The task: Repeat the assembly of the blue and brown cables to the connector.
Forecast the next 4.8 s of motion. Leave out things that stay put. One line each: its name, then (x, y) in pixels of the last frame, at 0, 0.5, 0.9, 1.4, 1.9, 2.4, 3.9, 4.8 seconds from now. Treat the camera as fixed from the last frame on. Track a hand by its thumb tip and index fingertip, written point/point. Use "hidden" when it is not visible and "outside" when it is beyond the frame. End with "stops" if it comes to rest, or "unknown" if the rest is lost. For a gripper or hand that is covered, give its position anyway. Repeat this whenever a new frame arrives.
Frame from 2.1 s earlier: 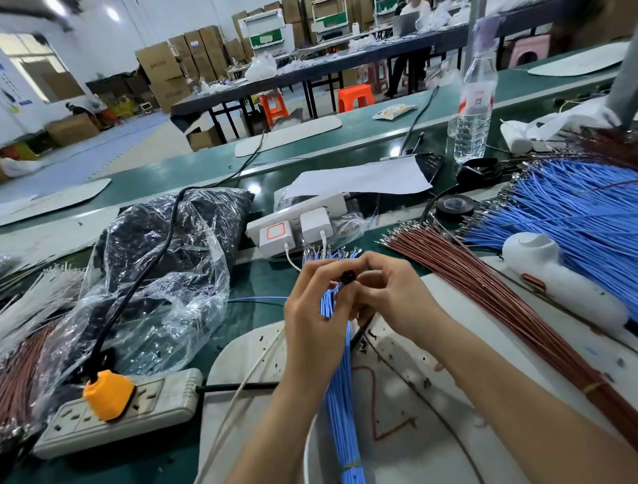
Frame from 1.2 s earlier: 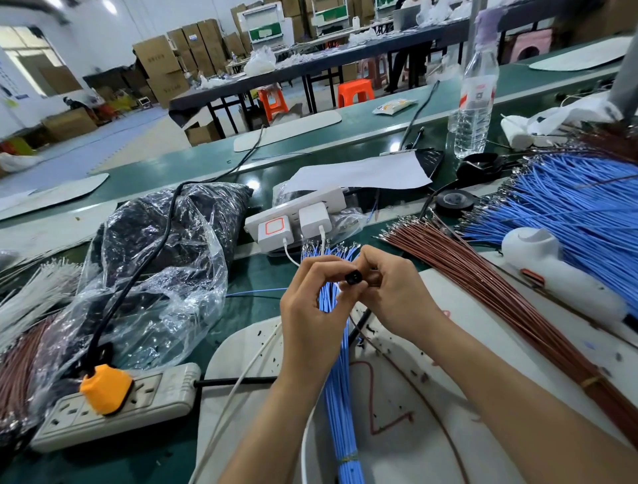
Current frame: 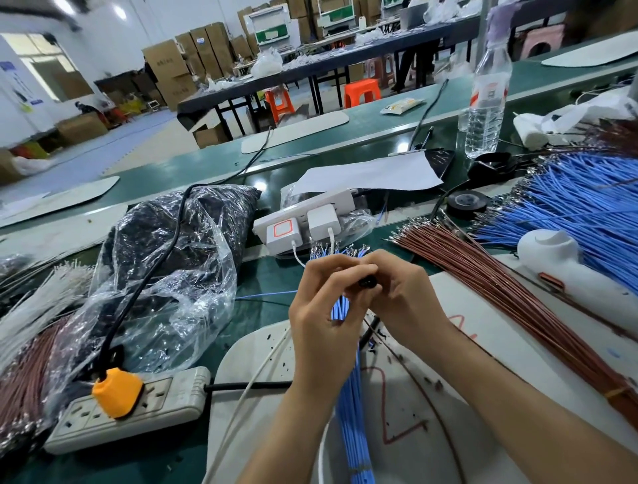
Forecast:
small black connector: (368, 281) (361, 279) (361, 280) (366, 284) (356, 281) (332, 275) (351, 283) (362, 284)
single brown cable: (429, 401) (426, 401) (423, 403) (424, 403) (424, 405) (403, 397) (407, 391) (412, 397)
white paper sheet: (373, 175) (373, 175) (373, 175) (373, 175) (373, 175) (359, 176) (376, 174) (376, 174)
left hand: (370, 284)/(368, 267) (362, 284)/(364, 265) (361, 286)/(361, 265) (367, 288)/(366, 269) (357, 285)/(355, 272) (341, 276)/(338, 268) (357, 289)/(359, 270) (364, 289)/(371, 282)
right hand: (355, 291)/(348, 277) (354, 283)/(351, 276) (355, 281)/(351, 275) (358, 290)/(354, 282) (349, 286)/(346, 288) (406, 203)/(398, 189) (368, 278)/(356, 275) (365, 277)/(362, 270)

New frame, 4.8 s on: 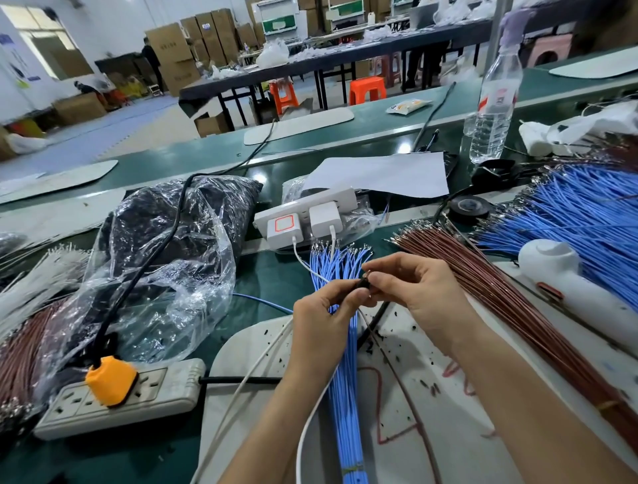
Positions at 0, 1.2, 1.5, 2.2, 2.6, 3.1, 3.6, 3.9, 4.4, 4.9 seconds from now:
small black connector: (363, 283) (369, 285) (370, 289) (356, 281) (361, 285) (377, 305) (382, 308) (380, 302) (381, 309) (378, 308)
left hand: (365, 289)/(372, 282) (372, 288)/(377, 285) (377, 294)/(374, 283) (367, 287)/(364, 276) (375, 290)/(378, 271) (378, 314)/(385, 299) (380, 313)/(388, 312) (380, 303)/(383, 306) (382, 316)/(383, 307) (383, 314)/(385, 309)
right hand: (367, 277)/(364, 269) (373, 278)/(365, 274) (375, 280)/(368, 277) (373, 274)/(368, 268) (372, 281)/(369, 279) (379, 298)/(379, 298) (384, 305)/(388, 306) (381, 299)/(384, 300) (383, 301)/(386, 305) (378, 305)/(382, 305)

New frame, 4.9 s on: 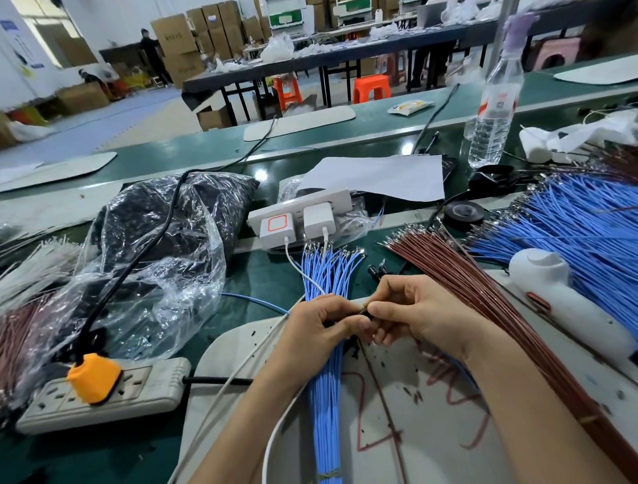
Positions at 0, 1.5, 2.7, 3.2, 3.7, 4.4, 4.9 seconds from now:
small black connector: (366, 314) (346, 291) (359, 306) (357, 303) (355, 290) (357, 301) (337, 286)
single brown cable: (386, 409) (381, 400) (390, 398) (389, 382) (396, 384) (405, 400) (394, 393)
left hand: (370, 320)/(372, 315) (349, 296)/(355, 283) (364, 315)/(358, 308) (362, 310)/(358, 306) (350, 299)/(359, 284) (349, 307)/(360, 299) (340, 290)/(345, 279)
right hand: (365, 310)/(370, 311) (358, 288)/(361, 287) (365, 309)/(367, 307) (361, 304)/(366, 303) (362, 289)/(362, 284) (361, 297)/(364, 295) (367, 274)/(363, 273)

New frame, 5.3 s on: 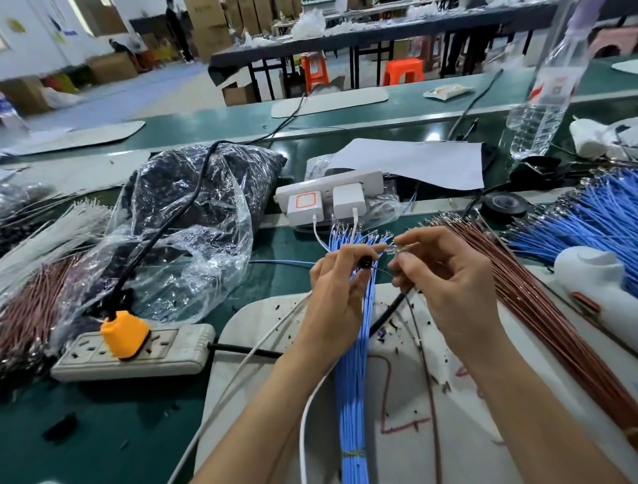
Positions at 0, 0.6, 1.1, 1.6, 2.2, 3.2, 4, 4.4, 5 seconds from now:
small black connector: (366, 262) (376, 274) (392, 290) (391, 288) (389, 278) (389, 283) (380, 266) (387, 265) (386, 267)
single brown cable: (429, 377) (449, 380) (477, 395) (480, 396) (476, 392) (475, 389) (487, 388) hidden hidden
single blue cable: (280, 262) (277, 272) (277, 282) (277, 282) (274, 283) (275, 283) (284, 267) stops
left hand: (362, 265)/(381, 254) (383, 277)/(384, 264) (396, 294)/(395, 288) (389, 289)/(390, 291) (383, 275)/(387, 278) (382, 281)/(388, 284) (377, 270)/(394, 258) stops
right hand: (396, 254)/(398, 244) (388, 266)/(390, 273) (399, 281)/(397, 287) (398, 283)/(398, 288) (397, 280)/(393, 277) (397, 285)/(402, 285) (419, 250)/(415, 239) (399, 269)/(400, 265) (383, 274)/(384, 277)

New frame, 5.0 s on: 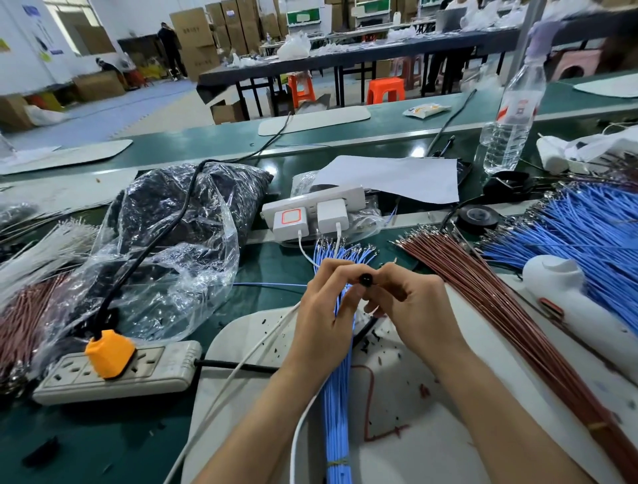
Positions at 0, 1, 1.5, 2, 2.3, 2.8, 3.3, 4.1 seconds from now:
small black connector: (366, 279) (366, 280) (372, 286) (357, 273) (363, 275) (359, 279) (348, 283) (356, 271)
left hand: (356, 281)/(372, 271) (356, 280)/(368, 269) (361, 284)/(374, 273) (348, 278)/(349, 273) (352, 274)/(350, 271) (348, 284)/(353, 278) (348, 284)/(352, 286) (359, 277)/(359, 254)
right hand: (363, 286)/(364, 290) (362, 284)/(363, 287) (363, 291)/(375, 300) (354, 285)/(359, 269) (352, 281)/(359, 269) (351, 284)/(356, 273) (353, 277)/(357, 274) (370, 261)/(368, 258)

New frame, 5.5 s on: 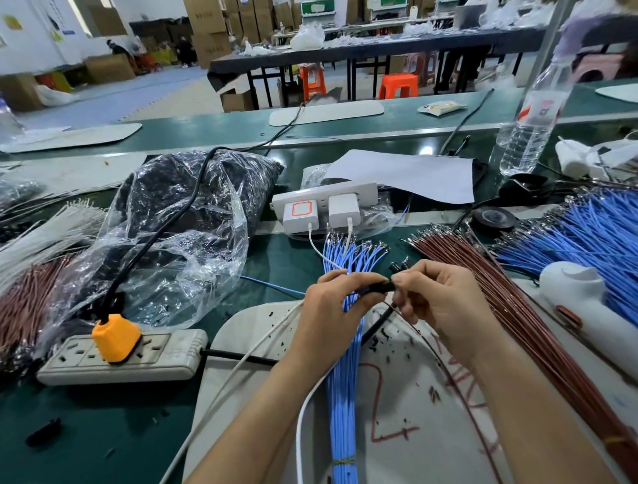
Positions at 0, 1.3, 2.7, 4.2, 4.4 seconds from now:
small black connector: (382, 287) (388, 286) (452, 245) (430, 268) (430, 268)
single brown cable: (457, 388) (487, 428) (505, 371) (490, 342) (490, 342)
single blue cable: (272, 285) (271, 289) (495, 381) (470, 340) (470, 340)
left hand: (380, 292)/(383, 278) (385, 291)/(392, 281) (505, 457)/(493, 423) (345, 328)/(324, 332) (345, 326)/(329, 332)
right hand: (390, 280)/(397, 286) (395, 273)/(393, 280) (433, 257)/(444, 237) (346, 309)/(362, 328) (345, 307)/(360, 327)

